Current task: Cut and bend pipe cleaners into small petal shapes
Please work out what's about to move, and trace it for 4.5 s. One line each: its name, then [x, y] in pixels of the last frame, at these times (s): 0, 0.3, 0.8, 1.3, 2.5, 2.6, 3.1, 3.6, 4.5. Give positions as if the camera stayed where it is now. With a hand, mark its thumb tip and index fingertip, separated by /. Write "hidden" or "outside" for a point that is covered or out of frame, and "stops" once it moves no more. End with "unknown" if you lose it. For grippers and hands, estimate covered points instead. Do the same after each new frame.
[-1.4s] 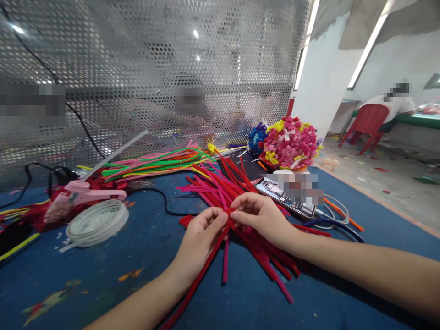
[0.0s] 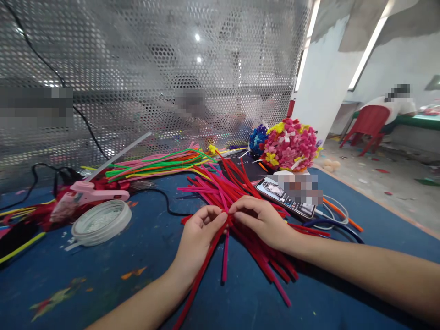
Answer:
red pipe cleaner: [213, 246] [213, 245] [231, 259] [219, 260] [229, 233] [229, 231] [227, 241] [243, 233] [237, 230]
left hand: [228, 214]/[222, 215] [228, 216]/[211, 207] [236, 231]/[216, 225] [220, 209]/[203, 210] [218, 216]/[211, 218] [219, 219]/[213, 222] [233, 221]/[216, 217] [242, 237]/[224, 229] [241, 233]/[224, 221]
right hand: [235, 216]/[228, 216] [234, 216]/[227, 217] [236, 226]/[241, 217] [227, 268]/[214, 270] [226, 247]/[253, 288] [226, 242]/[253, 283] [236, 216]/[226, 209] [259, 185]/[251, 184] [248, 219]/[235, 213]

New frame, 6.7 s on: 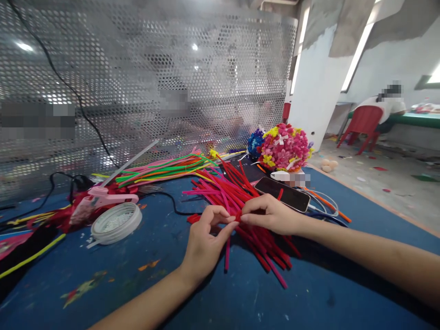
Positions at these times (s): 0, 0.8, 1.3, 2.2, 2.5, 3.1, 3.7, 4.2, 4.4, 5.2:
red pipe cleaner: [239, 218] [237, 217] [237, 221] [239, 219] [235, 218] [240, 230] [236, 220] [238, 231] [237, 256] [235, 231]
left hand: [237, 226]/[228, 219] [235, 227]/[237, 220] [238, 230]/[234, 233] [237, 227]/[239, 235] [236, 218]/[233, 235] [240, 236]/[231, 249] [233, 216]/[234, 245] [237, 240]/[227, 259] [231, 256]/[224, 272] [238, 235]/[235, 227]
right hand: [241, 220]/[245, 228] [241, 221]/[244, 225] [241, 228]/[245, 231] [243, 224]/[237, 221] [240, 220]/[239, 229] [245, 234]/[252, 246] [244, 223]/[247, 234] [246, 243]/[258, 253] [246, 265]/[258, 272] [350, 247]/[327, 240]

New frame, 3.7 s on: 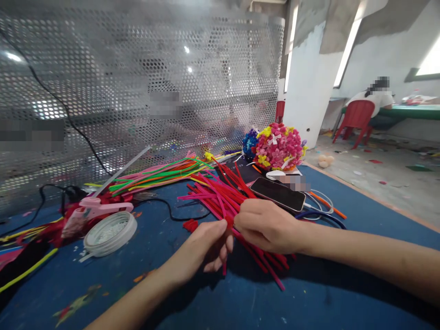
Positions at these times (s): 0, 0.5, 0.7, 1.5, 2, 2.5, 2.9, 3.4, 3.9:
blue-handled scissors: [318, 216] [318, 216] [318, 216] [318, 216] [344, 289] hidden hidden outside [274, 328]
red pipe cleaner: [230, 225] [233, 236] [232, 263] [231, 236] [219, 249] [218, 249] [217, 249] [223, 252] hidden
left hand: [227, 222]/[230, 251] [232, 246]/[223, 266] [226, 264]/[220, 280] [232, 240]/[231, 232] [219, 248]/[215, 243] [215, 249]/[212, 247] [215, 252]/[210, 251] [223, 259]/[219, 259] [218, 253]/[216, 253]
right hand: [238, 229]/[242, 239] [241, 249]/[253, 259] [240, 272]/[252, 279] [346, 245]/[324, 239] unknown

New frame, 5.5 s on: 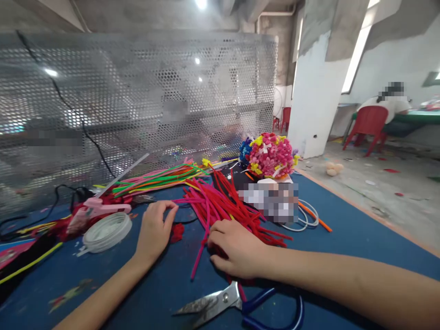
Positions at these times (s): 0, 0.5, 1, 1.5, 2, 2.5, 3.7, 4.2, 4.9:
blue-handled scissors: [244, 304] [244, 304] [248, 297] [243, 291] [235, 290] [231, 293] stops
left hand: [177, 208]/[176, 209] outside [218, 328]/[229, 293] [203, 300]/[202, 280] [204, 293]/[198, 285] [202, 289]/[198, 278] [192, 262]/[195, 249] [203, 276]/[211, 272] [205, 284]/[214, 262]
right hand: [212, 260]/[210, 248] [214, 253]/[211, 246] [215, 236]/[207, 235] [222, 232]/[215, 230] [220, 243]/[214, 243] [220, 248]/[214, 250] [221, 245]/[219, 248] [213, 271]/[213, 271] [216, 269]/[217, 271]

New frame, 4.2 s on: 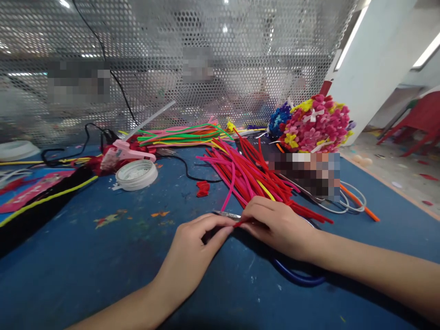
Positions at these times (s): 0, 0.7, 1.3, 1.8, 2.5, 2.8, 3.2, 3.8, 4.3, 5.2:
red pipe cleaner: [241, 222] [240, 224] [245, 227] [232, 225] [249, 245] [249, 273] [253, 266] [240, 218] [239, 222] [237, 233]
left hand: [232, 227]/[239, 226] [234, 234]/[243, 218] [246, 253]/[251, 224] [225, 229]/[227, 223] [241, 262]/[261, 235] [242, 258]/[248, 253] [246, 262]/[252, 248] [230, 219]/[230, 223] [237, 225]/[238, 237] [229, 249]/[239, 246]
right hand: [244, 225]/[242, 225] [247, 224]/[247, 226] [251, 223]/[254, 230] [250, 226]/[242, 225] [254, 232]/[258, 237] [248, 255]/[246, 252] [246, 249]/[245, 248] [242, 229]/[241, 215] [243, 235]/[241, 230] [240, 236]/[242, 245]

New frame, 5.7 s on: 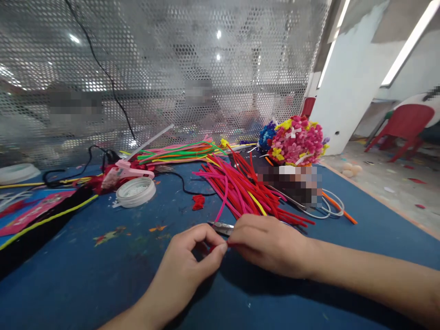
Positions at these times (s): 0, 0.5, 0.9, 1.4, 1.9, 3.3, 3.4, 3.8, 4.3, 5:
red pipe cleaner: [228, 244] [231, 248] [231, 238] [233, 229] [219, 226] [245, 223] [245, 225] [247, 231] [248, 228] [245, 225]
left hand: [224, 242]/[221, 253] [230, 242]/[221, 254] [226, 248]/[221, 260] [222, 231]/[216, 243] [215, 221]/[212, 221] [248, 201]/[241, 207] [248, 202]/[240, 209] [250, 210]/[241, 214] stops
right hand: [237, 247]/[231, 252] [234, 252]/[231, 252] [226, 249]/[235, 247] [250, 192]/[260, 173] [238, 233]/[229, 210] [242, 199]/[244, 205] [243, 202]/[244, 206] [244, 208]/[247, 214] [245, 202]/[248, 210] [246, 206]/[250, 209]

